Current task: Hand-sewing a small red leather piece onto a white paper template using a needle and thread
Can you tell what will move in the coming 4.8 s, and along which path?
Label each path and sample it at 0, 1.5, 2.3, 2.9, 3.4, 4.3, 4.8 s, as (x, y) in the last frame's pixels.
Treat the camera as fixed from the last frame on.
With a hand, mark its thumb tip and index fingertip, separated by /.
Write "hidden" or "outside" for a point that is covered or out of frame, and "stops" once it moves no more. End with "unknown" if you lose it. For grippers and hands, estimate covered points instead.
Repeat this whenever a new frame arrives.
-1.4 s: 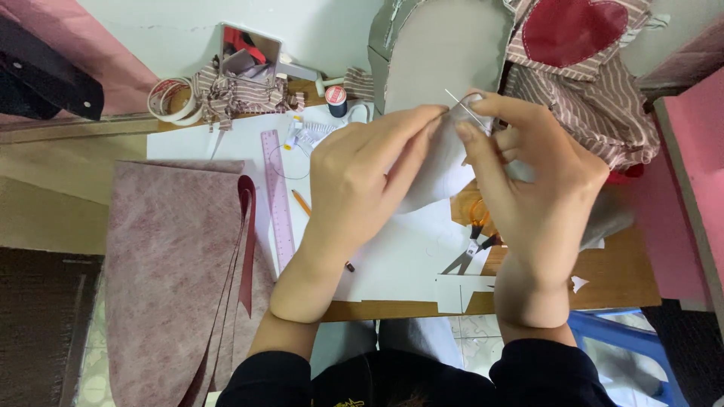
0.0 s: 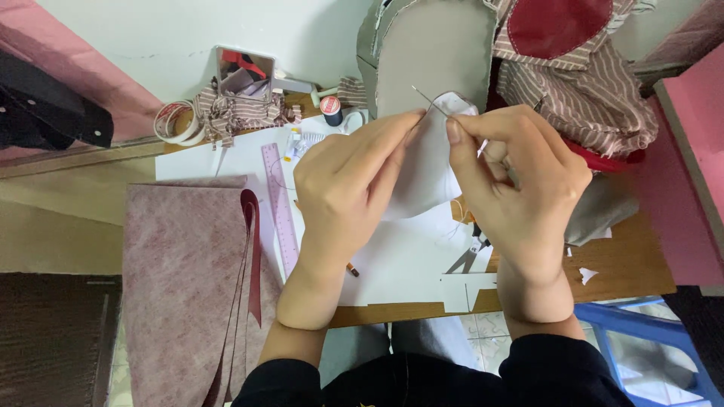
red leather piece with white paper backing: (430, 164) (438, 129) (443, 128) (458, 100) (459, 92) (436, 147) (439, 165)
sewing needle with white thread: (432, 103) (437, 79) (439, 78) (432, 63) (440, 86) (453, 126) (441, 113)
left hand: (393, 134)/(415, 119) (401, 129)/(423, 104) (406, 133)/(438, 108) (443, 138)/(450, 100) (442, 146)/(471, 95) (416, 125)/(417, 114) (424, 131)/(425, 126)
right hand: (458, 119)/(461, 131) (466, 101)/(466, 107) (469, 98)/(471, 107) (474, 105)/(472, 89) (498, 96)/(491, 66) (449, 120)/(445, 104) (448, 103)/(448, 112)

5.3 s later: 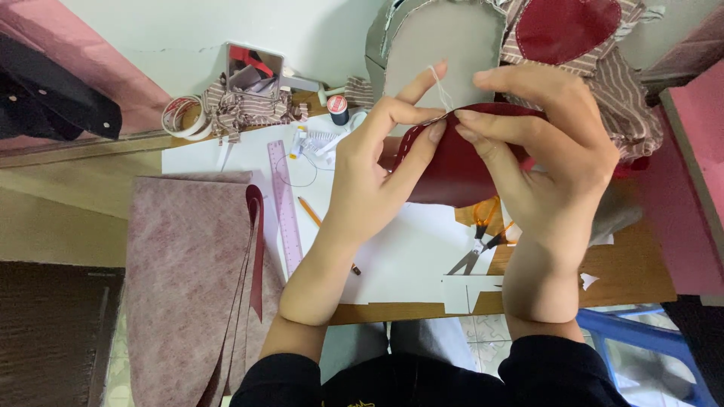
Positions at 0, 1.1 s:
red leather piece with white paper backing: (455, 161) (444, 189)

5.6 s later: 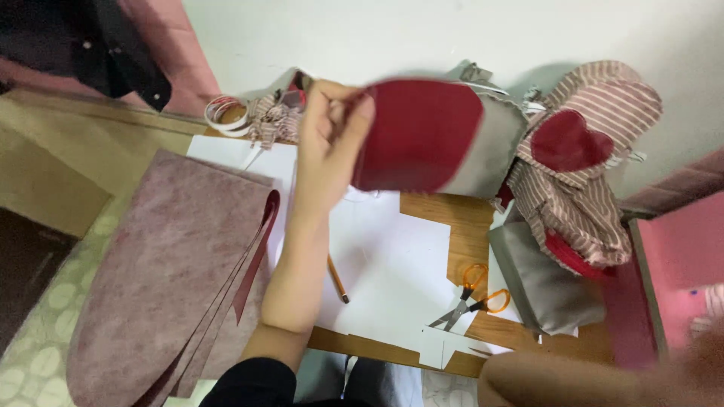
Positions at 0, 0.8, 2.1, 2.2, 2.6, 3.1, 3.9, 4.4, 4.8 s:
red leather piece with white paper backing: (413, 133) (487, 194) (498, 212) (497, 210) (497, 192) (499, 186) (502, 178) (480, 178) (492, 193)
sewing needle with white thread: hidden (495, 187) (487, 248) (488, 234) (457, 254) (431, 267) (433, 255) (490, 216) (504, 193)
left hand: (364, 102)/(358, 103) (458, 169)/(460, 172) (449, 206)/(463, 214) (444, 214)/(459, 220) (433, 205)/(455, 212) (439, 199)/(459, 199) (435, 185)/(442, 176) (438, 156)/(435, 148) (461, 178)/(460, 169)

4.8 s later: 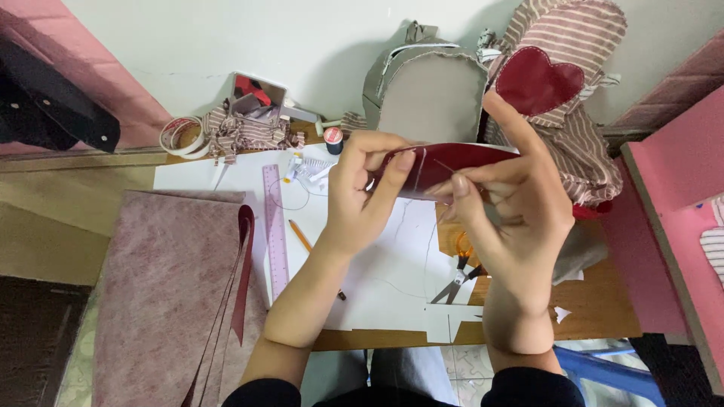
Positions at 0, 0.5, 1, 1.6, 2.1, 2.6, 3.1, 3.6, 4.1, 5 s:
red leather piece with white paper backing: (441, 166) (440, 167) (434, 156) (436, 154) (439, 156) (428, 108) (394, 77) (457, 142) (430, 143) (370, 189)
sewing needle with white thread: (446, 167) (447, 162) (449, 157) (449, 154) (448, 155) (446, 161) (460, 165) (451, 164) (446, 132) (390, 181)
left hand: (404, 159)/(403, 148) (409, 165)/(406, 150) (409, 153)/(415, 145) (409, 154)/(412, 151) (413, 161)/(410, 153) (406, 166)/(417, 166) (403, 172)/(418, 168) (400, 157)/(392, 140) (430, 148)/(412, 101) (370, 184)/(369, 186)
right hand: (461, 177)/(468, 180) (458, 167)/(468, 175) (456, 160)/(463, 169) (458, 158)/(466, 165) (456, 159)/(464, 166) (465, 163)/(469, 165) (477, 164)/(484, 169) (470, 167)/(473, 172) (451, 138)/(455, 142) (396, 189)/(393, 187)

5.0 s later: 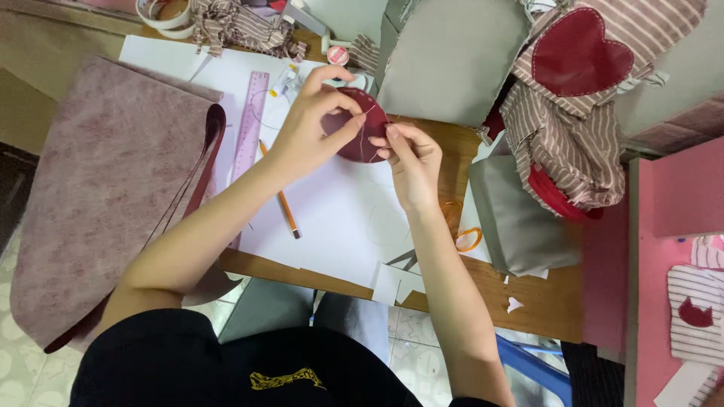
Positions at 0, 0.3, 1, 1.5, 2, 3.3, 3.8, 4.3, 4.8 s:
red leather piece with white paper backing: (362, 124) (362, 125) (363, 122) (362, 114) (394, 97) (388, 101) (386, 102) (361, 128) (359, 127)
sewing needle with white thread: (386, 121) (384, 119) (388, 117) (402, 115) hidden hidden hidden hidden hidden
left hand: (362, 116)/(361, 118) (354, 123)/(353, 124) (353, 122)/(352, 118) (325, 152)/(343, 140) (152, 307)/(184, 299) outside/(163, 374) (220, 289)/(231, 260) (356, 128)/(358, 123) (353, 130)/(355, 132)
right hand: (390, 133)/(388, 129) (388, 130)/(386, 128) (391, 126)/(388, 122) (407, 122)/(403, 118) (440, 112)/(439, 108) (438, 113)/(435, 110) (431, 115)/(430, 111) (388, 130)/(388, 130) (380, 132)/(382, 130)

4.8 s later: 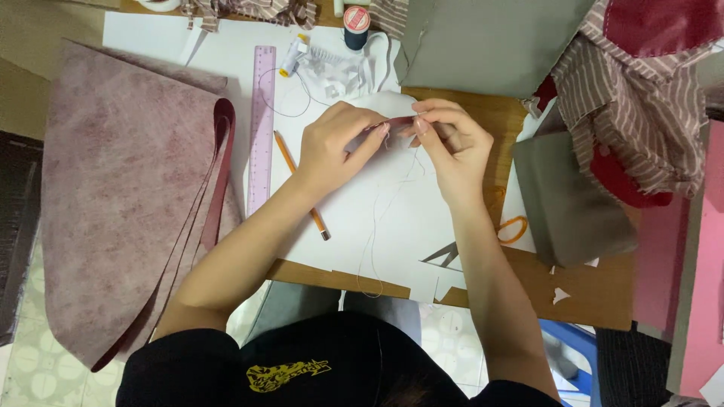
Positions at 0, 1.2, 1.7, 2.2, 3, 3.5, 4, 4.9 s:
red leather piece with white paper backing: (391, 120) (405, 113) (404, 113) (388, 126) (404, 118) stops
sewing needle with white thread: hidden (432, 114) (401, 111) stops
left hand: (386, 125)/(387, 127) (375, 121)/(379, 113) (377, 120)/(374, 111) (370, 123)/(366, 126) (375, 122)/(370, 113) (376, 123)/(375, 113) (378, 124)/(374, 117) (374, 123)/(369, 121)
right hand: (416, 123)/(419, 121) (433, 120)/(434, 115) (413, 124)/(410, 117) (410, 121)/(405, 123) (413, 123)/(407, 122) stops

